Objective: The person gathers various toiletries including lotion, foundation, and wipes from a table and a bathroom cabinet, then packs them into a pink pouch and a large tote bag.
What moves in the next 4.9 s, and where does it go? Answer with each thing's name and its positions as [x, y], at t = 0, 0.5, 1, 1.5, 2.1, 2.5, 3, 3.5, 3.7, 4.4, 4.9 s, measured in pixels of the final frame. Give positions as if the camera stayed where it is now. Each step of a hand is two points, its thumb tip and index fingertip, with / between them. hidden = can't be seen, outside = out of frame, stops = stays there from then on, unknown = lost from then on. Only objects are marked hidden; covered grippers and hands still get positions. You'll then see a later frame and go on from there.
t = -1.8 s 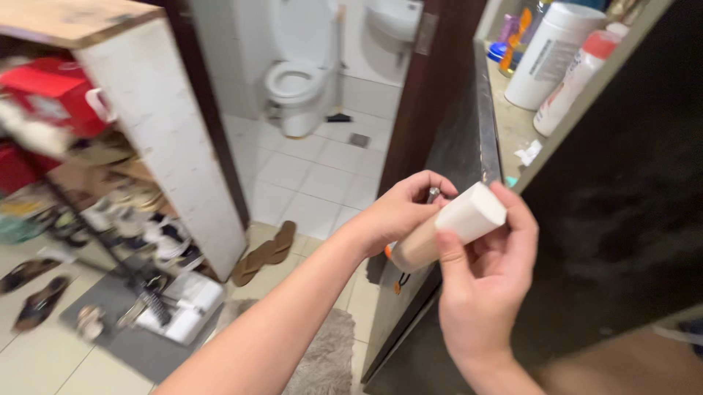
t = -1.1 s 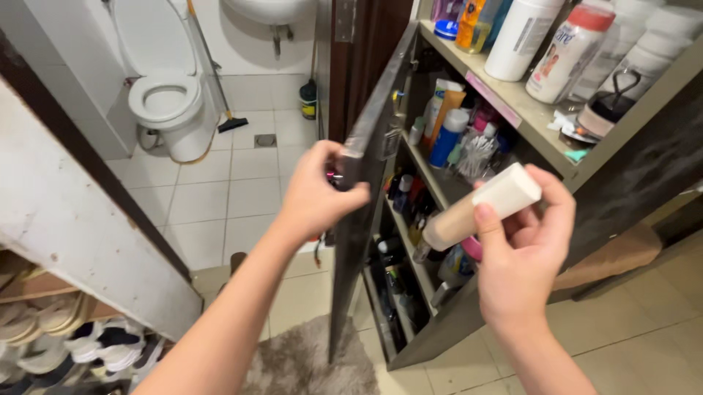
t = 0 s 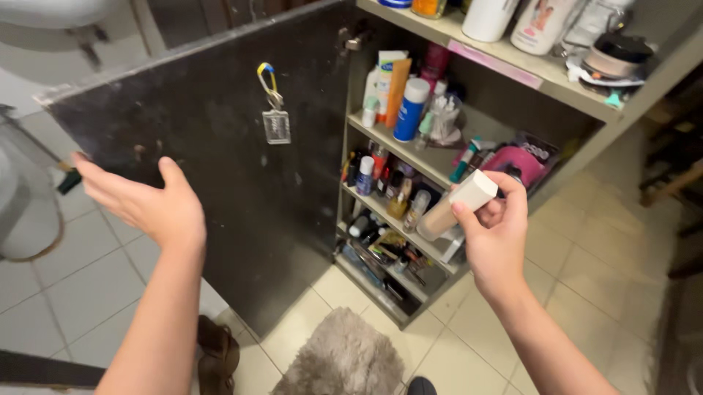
beige foundation bottle with white cap: [456, 205] [454, 215] [430, 229] [447, 204] [480, 147] [480, 110] [468, 109] stops
left hand: [168, 170]/[78, 162] [200, 170]/[105, 154] [420, 270]/[411, 220] [444, 236]/[434, 212] [442, 188]/[442, 166] [412, 144]/[418, 128] [390, 129]/[401, 118] [393, 98]/[400, 82] [403, 96]/[409, 75] [414, 93]/[425, 86] [411, 88]/[419, 90]
right hand: [456, 205]/[482, 180] [451, 215]/[477, 193] [431, 231]/[453, 203] [458, 204]/[461, 179] [484, 149]/[491, 131] [481, 107]/[495, 89] [469, 104]/[487, 86] [464, 108]/[489, 89] [465, 101]/[488, 87] [417, 127]/[434, 117] [429, 135]/[439, 128]

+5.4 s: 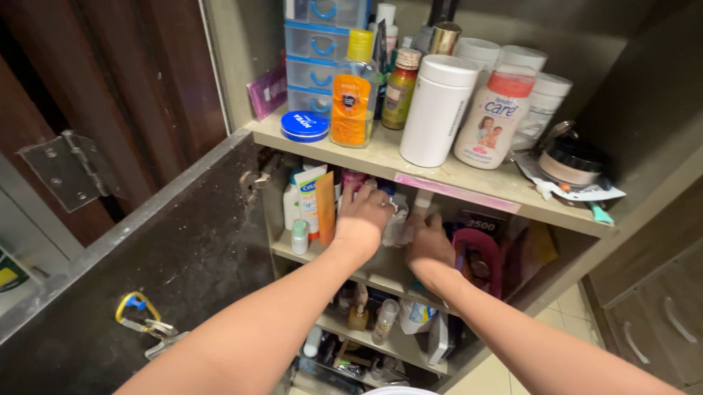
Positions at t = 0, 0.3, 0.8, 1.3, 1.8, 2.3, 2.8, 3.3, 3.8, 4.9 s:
black and white cosmetic tube: hidden hidden hidden hidden [448, 232] [448, 232] [443, 239] [443, 268] [419, 307] [560, 351]
pink oval basket: [477, 261] [476, 267] [467, 277] [469, 261] [472, 257] [476, 254] [474, 253] [483, 270] stops
left hand: [380, 216]/[389, 210] [383, 225]/[398, 203] [399, 266]/[414, 245] [418, 293]/[421, 271] [417, 264]/[416, 248] [445, 257]/[442, 249] [451, 251]/[440, 248] [446, 294]/[441, 291] [418, 276]/[416, 276] [541, 348]/[503, 326]
right hand: [414, 245]/[411, 221] [432, 247]/[433, 228] [439, 240]/[436, 239] [454, 265]/[453, 248] [465, 276]/[461, 262] [464, 281]/[461, 269] [465, 279]/[457, 271] [440, 260]/[427, 268] [427, 312]/[415, 314] [593, 351]/[585, 347]

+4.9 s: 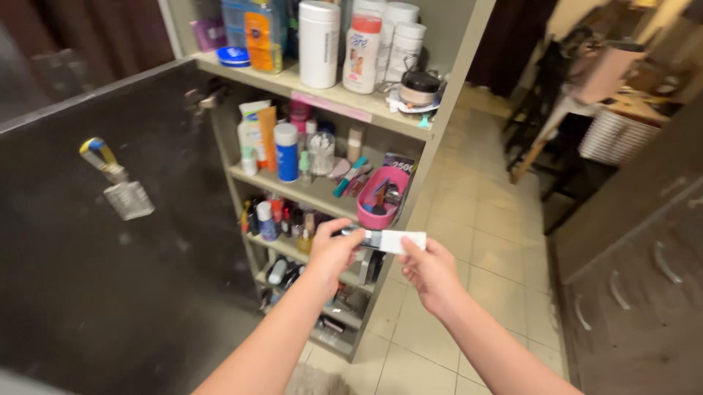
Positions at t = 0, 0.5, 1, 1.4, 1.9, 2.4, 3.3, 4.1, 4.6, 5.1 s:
dark cabinet door: [121, 225] [121, 225] [121, 225] [115, 256] [114, 267] [154, 288] [265, 244] [292, 221] stops
black and white cosmetic tube: [384, 240] [388, 265] [365, 303] [330, 330] [325, 355] [378, 347] [521, 301] [417, 150] [419, 147] [429, 144]
orange and white spouted sachet: [411, 105] [411, 105] [411, 105] [411, 105] [411, 105] [411, 105] [411, 105] [411, 105] [426, 128] [430, 123]
powder jar with black lid: [418, 88] [418, 88] [418, 88] [418, 88] [418, 88] [418, 88] [418, 88] [434, 89] [427, 97] [427, 95]
left hand: [363, 232]/[349, 222] [311, 266]/[299, 250] outside outside outside outside [413, 205]/[380, 181] [433, 102]/[443, 69] [432, 113]/[433, 78] [425, 124]/[430, 82]
right hand: [405, 240]/[405, 240] [385, 268]/[385, 265] [357, 289]/[353, 286] [314, 316]/[319, 319] [306, 343]/[308, 340] [364, 328]/[359, 333] [493, 296]/[484, 291] [436, 165]/[440, 144] [434, 167]/[437, 136] [437, 166]/[430, 139]

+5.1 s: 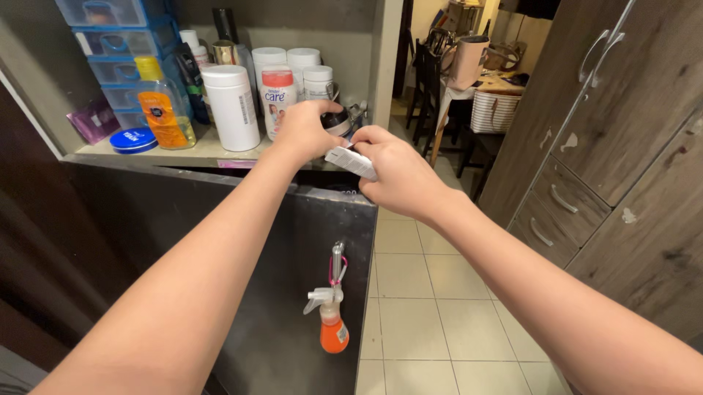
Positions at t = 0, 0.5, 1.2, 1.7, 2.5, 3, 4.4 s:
black and white cosmetic tube: [355, 163] [399, 154] [590, 166] outside [541, 137] [475, 107] [417, 55]
orange and white spouted sachet: [346, 144] [357, 148] [508, 157] [600, 178] [511, 133] [452, 110] [404, 55]
powder jar with black lid: [335, 121] [333, 123] [354, 125] [354, 125] hidden hidden hidden
left hand: [343, 146]/[336, 110] [341, 137]/[334, 108] [511, 174]/[500, 139] [604, 185]/[593, 181] [497, 135]/[492, 141] [451, 99]/[447, 93] [402, 58]/[403, 53]
right hand: [368, 180]/[355, 159] [402, 172]/[382, 151] [553, 157]/[544, 153] [693, 167]/[676, 161] [523, 126]/[525, 121] [460, 105]/[461, 108] [410, 53]/[412, 52]

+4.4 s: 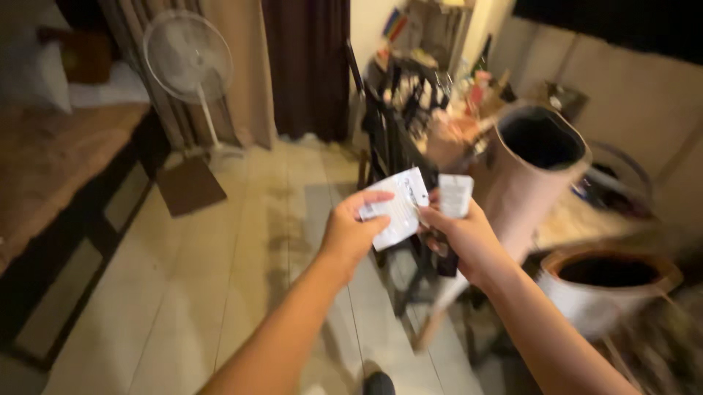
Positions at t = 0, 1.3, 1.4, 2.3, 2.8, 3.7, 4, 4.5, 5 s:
black and white cosmetic tube: [451, 219] [486, 60] [480, 65] [480, 84] [546, 100] [483, 147] [492, 153] [464, 162] hidden
orange and white spouted sachet: [395, 207] [433, 13] [434, 19] [439, 47] stops
pink quilted pouch: hidden [489, 170] [489, 170] [489, 170] [489, 170] [463, 185] [465, 178] [462, 178] [462, 185]
white plastic bag: hidden [437, 72] [441, 76] [461, 95] [437, 86] stops
left hand: [389, 220]/[392, 198] [435, 62]/[443, 59] [442, 62]/[450, 62] [460, 80]/[463, 79] [498, 79]/[501, 79] [455, 156]/[467, 156] stops
right hand: [421, 208]/[428, 199] [475, 69]/[478, 68] [470, 73]/[474, 71] [474, 90]/[480, 82] [549, 92]/[549, 95] [479, 148]/[483, 144] [492, 148]/[501, 148] [475, 161]/[478, 160] [471, 175]/[473, 175]

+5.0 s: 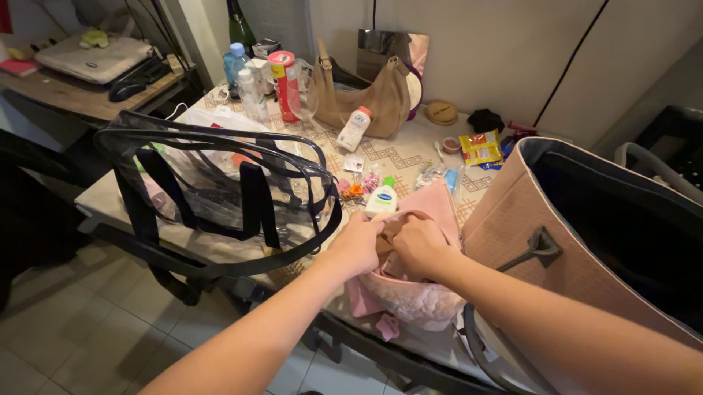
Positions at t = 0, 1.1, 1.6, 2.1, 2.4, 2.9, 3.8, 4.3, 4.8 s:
pink quilted pouch: [409, 276] [411, 268] [406, 265] [393, 218] [390, 251] [396, 259] [391, 267] stops
clear tote bag with black straps: [218, 195] [218, 195] [218, 195] [218, 195] [218, 195] [218, 195] [218, 195] [129, 127] [214, 107]
left hand: [371, 253]/[384, 231] [382, 246]/[380, 226] [387, 243]/[385, 227] [382, 230]/[373, 207] [365, 243]/[354, 222] [381, 251]/[408, 207] [312, 171]/[320, 155] [203, 135]/[205, 141] [239, 163]/[238, 157]
right hand: [412, 260]/[410, 252] [416, 257]/[419, 247] [412, 253]/[415, 253] [392, 247]/[385, 242] [433, 245]/[425, 228] [436, 277]/[444, 252] [391, 198]/[386, 187] [293, 142]/[285, 119] [305, 155]/[284, 119]

